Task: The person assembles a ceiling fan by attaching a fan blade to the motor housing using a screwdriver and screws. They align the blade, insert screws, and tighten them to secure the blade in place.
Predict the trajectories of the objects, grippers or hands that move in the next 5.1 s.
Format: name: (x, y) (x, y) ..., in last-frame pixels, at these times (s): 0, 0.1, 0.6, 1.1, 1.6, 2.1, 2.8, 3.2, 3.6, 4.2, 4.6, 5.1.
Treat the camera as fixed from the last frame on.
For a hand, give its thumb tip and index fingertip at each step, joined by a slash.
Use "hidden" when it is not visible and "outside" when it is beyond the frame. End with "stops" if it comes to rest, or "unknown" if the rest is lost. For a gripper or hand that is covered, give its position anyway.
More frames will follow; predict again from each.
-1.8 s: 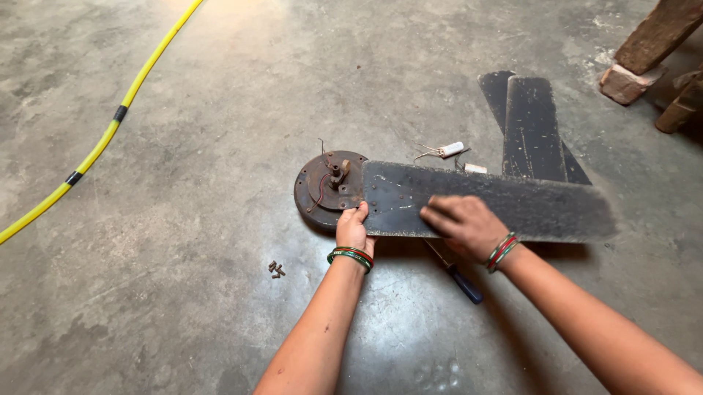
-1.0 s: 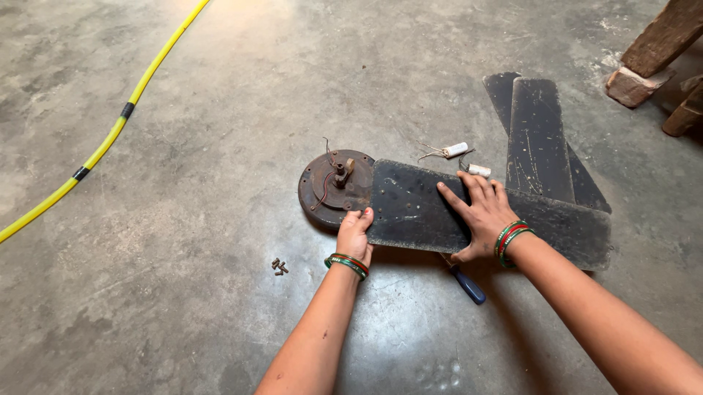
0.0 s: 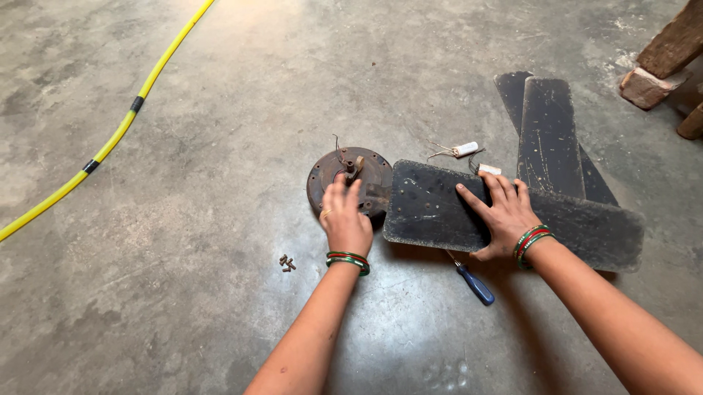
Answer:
black fan blade: (510, 217) (510, 217) (501, 217) (498, 214) (485, 225) (478, 230) (489, 198) (516, 216) (512, 223) (505, 220) (481, 224) (495, 237)
left hand: (360, 212)/(357, 182) (360, 220)/(366, 183) (372, 218)/(380, 183) (365, 225)/(378, 190) (360, 234)/(370, 203) (369, 227)/(382, 208) (384, 206)/(373, 187) (386, 206)/(384, 204) (373, 198)/(386, 216) (357, 204)/(365, 200) (350, 213)/(357, 213) (365, 220)/(367, 223)
right hand: (475, 262)/(457, 186) (475, 262)/(455, 186) (473, 265)/(442, 187) (474, 260)/(437, 184) (468, 272)/(425, 198) (466, 272)/(426, 201) (474, 188)/(480, 184) (473, 175)/(480, 179) (465, 183)/(484, 192) (456, 219)/(460, 217) (449, 265)/(445, 198) (472, 279)/(446, 203)

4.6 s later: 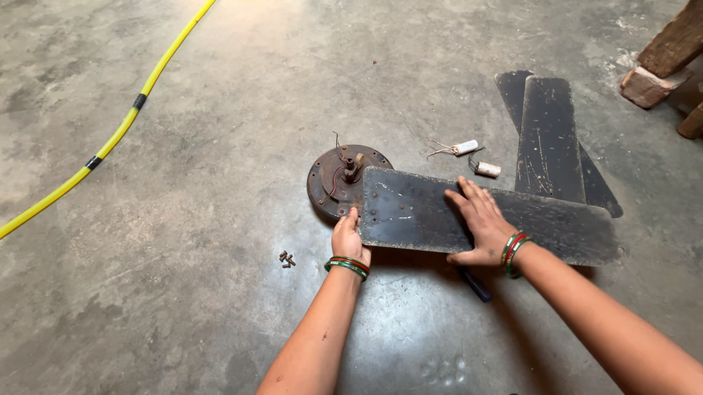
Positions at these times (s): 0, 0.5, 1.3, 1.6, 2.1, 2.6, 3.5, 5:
black fan blade: (483, 219) (496, 233) (513, 251) (505, 250) (499, 249) (495, 244) (513, 228) (513, 204)
round rusty fan motor housing: (350, 184) (350, 184) (350, 184) (350, 184) (354, 179) (356, 172) (351, 168) (349, 166)
left hand: (352, 210)/(359, 210) (368, 217)/(369, 220) (370, 243)/(372, 222) (363, 237)/(365, 217) (356, 210)/(349, 198) (355, 213)/(354, 183) (361, 148)/(352, 154) (400, 185)/(389, 150)
right hand: (451, 260)/(446, 194) (474, 275)/(448, 199) (485, 283)/(468, 214) (479, 285)/(461, 217) (475, 284)/(453, 217) (472, 283)/(450, 216) (482, 262)/(459, 193) (478, 234)/(482, 170)

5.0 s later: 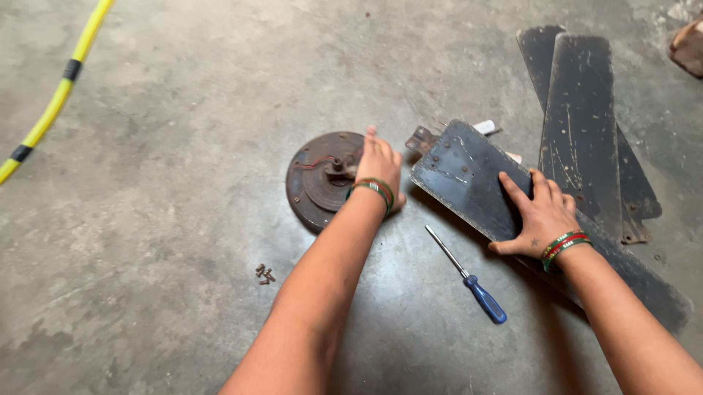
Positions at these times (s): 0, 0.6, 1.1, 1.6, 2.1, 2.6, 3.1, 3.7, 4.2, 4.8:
black fan blade: (540, 222) (542, 282) (524, 283) (521, 283) (549, 254) (552, 258) (545, 262) (525, 264) (525, 274) (528, 269)
round rusty fan motor housing: (339, 182) (340, 207) stops
left hand: (402, 197)/(388, 152) (358, 246)/(365, 220) (366, 251)/(373, 221) (372, 252)/(379, 220) (367, 252)/(374, 214) (369, 248)/(375, 215) stops
right hand: (495, 255)/(503, 177) (504, 316)/(485, 232) (493, 325)/(475, 240) (491, 327)/(472, 244) (533, 244)/(521, 228) (502, 209)/(511, 214) (495, 214)/(500, 220) (476, 272)/(484, 206) (470, 319)/(461, 229) (477, 296)/(462, 244)

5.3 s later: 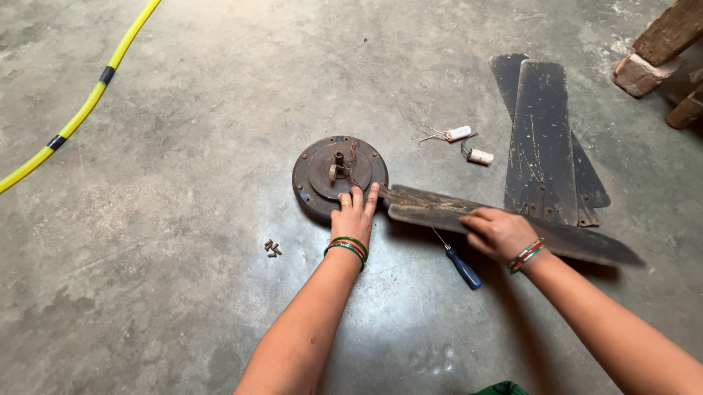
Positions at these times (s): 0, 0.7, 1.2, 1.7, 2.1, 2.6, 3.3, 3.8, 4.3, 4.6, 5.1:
black fan blade: (505, 225) (501, 225) (493, 225) (492, 224) (497, 226) (493, 223) (497, 231) (491, 241) stops
small metal screw: (271, 256) (271, 256) (271, 256) (271, 256) (271, 256) (271, 256) (271, 256) (270, 256) (268, 257) (304, 247) (372, 228)
left hand: (362, 219)/(373, 181) (358, 219)/(375, 180) (360, 211)/(374, 180) (359, 215)/(373, 180) (357, 217)/(378, 181) (364, 213)/(372, 185) (355, 229)/(370, 198) (272, 259)/(257, 244) (271, 260)/(265, 252) (283, 258)/(277, 252) (370, 222)/(366, 223)
right hand: (470, 233)/(464, 218) (466, 182)/(466, 184) (451, 197)/(458, 176) (443, 256)/(422, 189) (447, 257)/(422, 196) (448, 258)/(419, 195) (434, 266)/(420, 192) (372, 244)/(355, 222) (374, 264)/(359, 250) (363, 262)/(355, 249) (374, 229)/(377, 219)

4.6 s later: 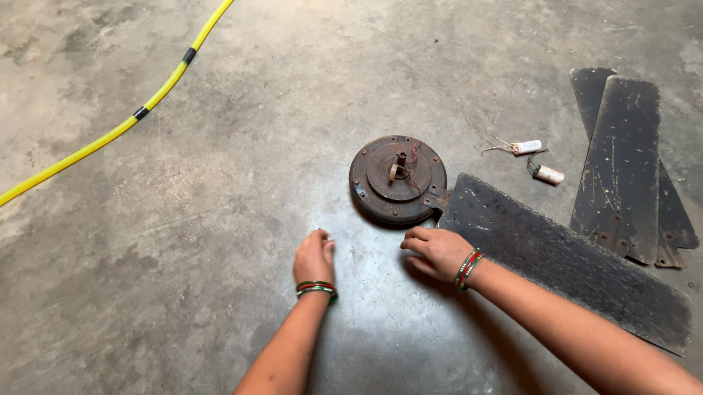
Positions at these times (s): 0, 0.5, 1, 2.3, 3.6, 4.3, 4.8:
black fan blade: (558, 263) (558, 263) (552, 251) (550, 250) (547, 254) stops
small metal screw: (353, 236) (426, 227) hidden (451, 182) hidden hidden hidden
left hand: (332, 243)/(327, 237) (425, 222)/(420, 222) (439, 233)/(427, 201) (443, 228)/(448, 240) stops
right hand: (412, 260)/(405, 246) (429, 229)/(434, 219) (454, 184)/(451, 181) (457, 185)/(452, 182) (455, 179)/(448, 172) (439, 186)/(435, 183) (436, 186)/(435, 185)

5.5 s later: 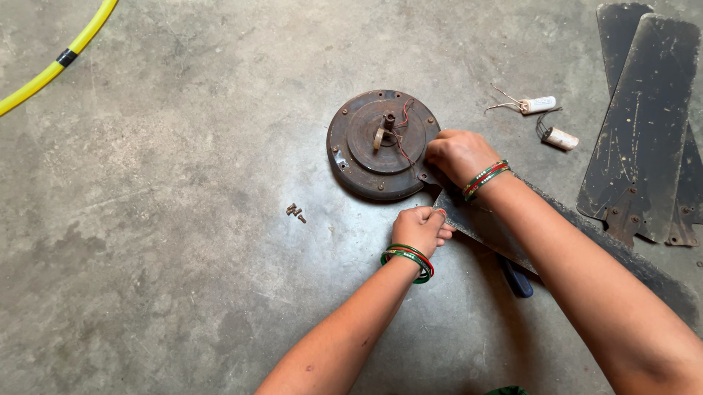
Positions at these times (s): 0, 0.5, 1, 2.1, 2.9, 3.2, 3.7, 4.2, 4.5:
black fan blade: (561, 248) (561, 248) (560, 246) (565, 246) (583, 260) (563, 253) stops
blue-handled screwdriver: (514, 275) (514, 275) (514, 275) (514, 275) (514, 247) (487, 210) (481, 160) (481, 155) (480, 153)
left hand: (442, 210)/(448, 224) (441, 210)/(449, 218) (439, 210)/(448, 215) (450, 227)/(453, 235) (487, 256)/(492, 247) (464, 211)/(460, 193) (481, 216)/(442, 177) (457, 230)/(441, 179) (457, 228)/(441, 180)
right hand: (433, 161)/(430, 158) (431, 161)/(433, 155) (436, 159)/(436, 156) (506, 256)/(527, 259) (548, 252)/(559, 241) (503, 220)/(496, 200) (492, 169)/(491, 156) (492, 162)/(491, 151) (488, 160)/(491, 150)

